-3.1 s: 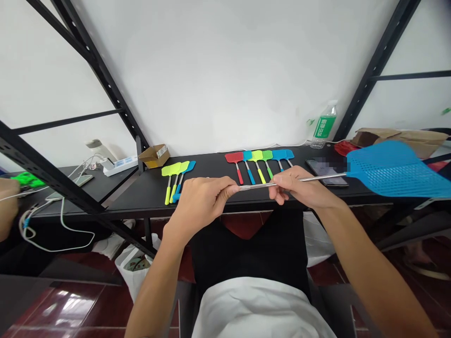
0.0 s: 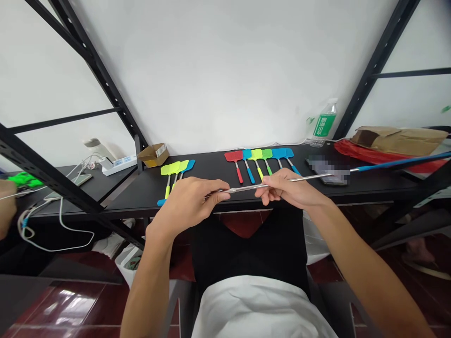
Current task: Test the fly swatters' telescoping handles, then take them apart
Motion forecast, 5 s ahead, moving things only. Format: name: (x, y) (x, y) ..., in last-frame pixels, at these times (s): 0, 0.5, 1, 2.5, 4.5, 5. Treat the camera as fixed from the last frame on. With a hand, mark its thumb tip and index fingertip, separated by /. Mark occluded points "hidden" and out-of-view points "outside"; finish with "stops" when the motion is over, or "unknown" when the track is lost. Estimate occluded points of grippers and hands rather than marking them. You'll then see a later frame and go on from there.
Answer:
blue telescoping fly swatter: (300, 179) (297, 178) (306, 174) (297, 174) (266, 158) (266, 159)
left hand: (227, 193)/(226, 195) (234, 191)/(232, 190) (223, 190)/(222, 190) (214, 189)/(214, 189) unknown
right hand: (262, 179)/(256, 195) (259, 176)/(257, 198) (274, 174)/(268, 185) (282, 169)/(271, 176) (323, 134)/(305, 151) (319, 134)/(303, 150)

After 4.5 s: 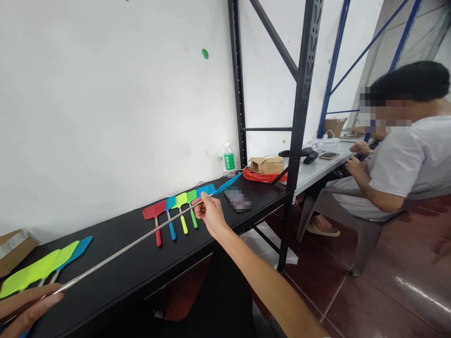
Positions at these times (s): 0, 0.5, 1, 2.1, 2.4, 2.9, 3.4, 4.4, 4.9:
blue telescoping fly swatter: (151, 232) (148, 236) (147, 236) (136, 239) (129, 244) (144, 251) (142, 251) (142, 241) (124, 246)
right hand: (201, 190)/(196, 206) (196, 193)/(191, 209) (198, 191)/(196, 202) (216, 185)/(214, 191) (224, 191)/(222, 186) (219, 203)/(221, 197) (217, 201)/(218, 194) (220, 196)/(220, 191) (212, 192)/(205, 198)

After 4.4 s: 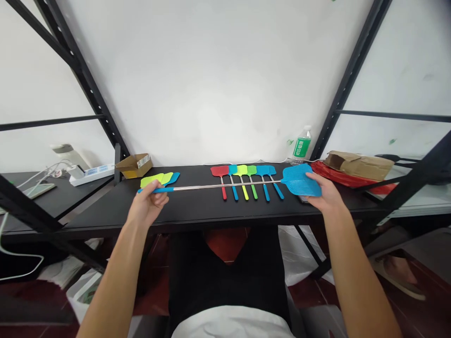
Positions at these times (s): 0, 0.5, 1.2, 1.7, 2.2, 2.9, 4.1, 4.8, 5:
blue telescoping fly swatter: (230, 185) (221, 182) (229, 195) (238, 191) (244, 190) (238, 195) (217, 191) (230, 188) (232, 191)
left hand: (165, 183)/(164, 191) (177, 179)/(183, 186) (193, 193)/(187, 207) (193, 189)/(190, 207) (197, 193)/(193, 207) (203, 194)/(198, 209) (188, 194)/(184, 206) (183, 189)/(183, 194) (187, 197)/(187, 197)
right hand: (303, 174)/(302, 170) (303, 166)/(290, 170) (273, 181)/(261, 190) (275, 177)/(266, 183) (286, 175)/(275, 185) (269, 181)/(258, 191) (274, 176)/(272, 176) (277, 176)/(275, 179) (275, 178)/(274, 180)

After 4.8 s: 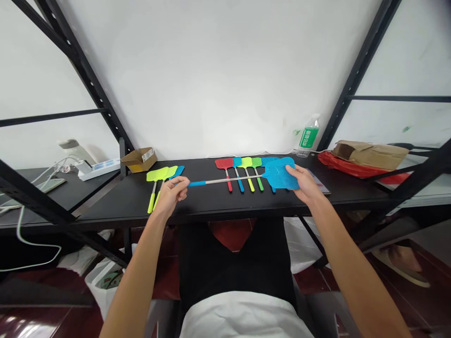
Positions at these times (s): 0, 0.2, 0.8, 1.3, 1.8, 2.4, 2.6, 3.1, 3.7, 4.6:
blue telescoping fly swatter: (236, 178) (238, 182) (241, 185) (241, 185) (238, 187) (237, 188) (237, 185) (238, 183) (212, 169) (216, 174)
left hand: (189, 181)/(188, 186) (193, 188)/(193, 189) (202, 192)/(198, 196) (204, 191)/(199, 197) (210, 190)/(202, 199) (214, 194)/(213, 199) (212, 191)/(211, 193) (210, 192)/(207, 189) (195, 177)/(196, 176) (220, 188)/(221, 186)
right hand: (284, 166)/(282, 169) (282, 168)/(281, 170) (282, 171)/(282, 170) (279, 171)/(280, 170) (270, 174)/(270, 174) (265, 175)/(264, 176) (266, 173)/(264, 175) (271, 170)/(270, 170) (273, 166)/(263, 168) (258, 177)/(250, 182)

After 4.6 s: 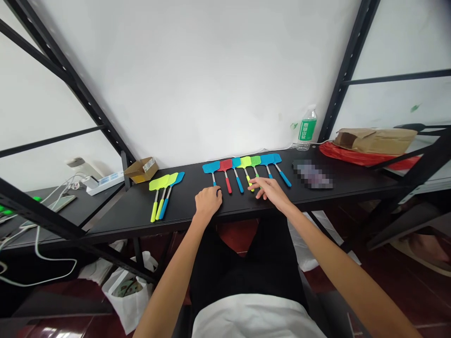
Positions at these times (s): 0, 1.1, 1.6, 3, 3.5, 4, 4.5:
blue telescoping fly swatter: (169, 193) (190, 183) (244, 185) (250, 184) (240, 185) stops
left hand: (219, 191)/(220, 189) (184, 195)/(184, 195) (230, 202)/(229, 196) (214, 197)/(214, 194) (212, 190)/(218, 196) (212, 192)/(215, 204) (211, 191)/(215, 201)
right hand: (255, 177)/(248, 183) (251, 179)/(247, 185) (248, 182)/(246, 188) (261, 172)/(261, 179) (259, 174)/(255, 180) (252, 178)/(251, 184) (255, 176)/(251, 182)

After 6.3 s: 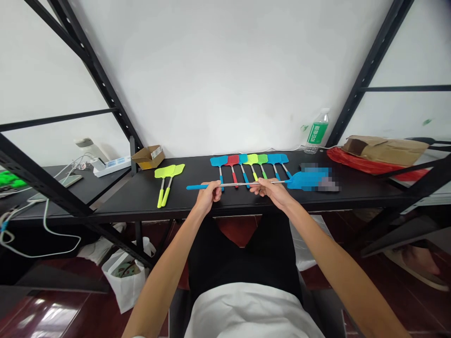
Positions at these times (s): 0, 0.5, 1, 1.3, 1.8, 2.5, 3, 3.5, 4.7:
blue telescoping fly swatter: (258, 184) (257, 184) (267, 185) (261, 190) (259, 191) (251, 185) (245, 180) (246, 178) (249, 176)
left hand: (221, 182)/(216, 194) (221, 183)/(217, 196) (239, 186)/(240, 196) (248, 190)/(247, 203) (244, 189)/(240, 205) (227, 182)/(222, 196) (215, 179)/(217, 188) (213, 175)/(216, 185) (204, 173)/(209, 179)
right hand: (258, 179)/(251, 186) (260, 179)/(254, 185) (254, 183)/(248, 189) (248, 188)/(250, 202) (246, 189)/(245, 199) (259, 181)/(256, 187) (264, 173)/(262, 177) (268, 170)/(264, 174) (275, 167)/(269, 173)

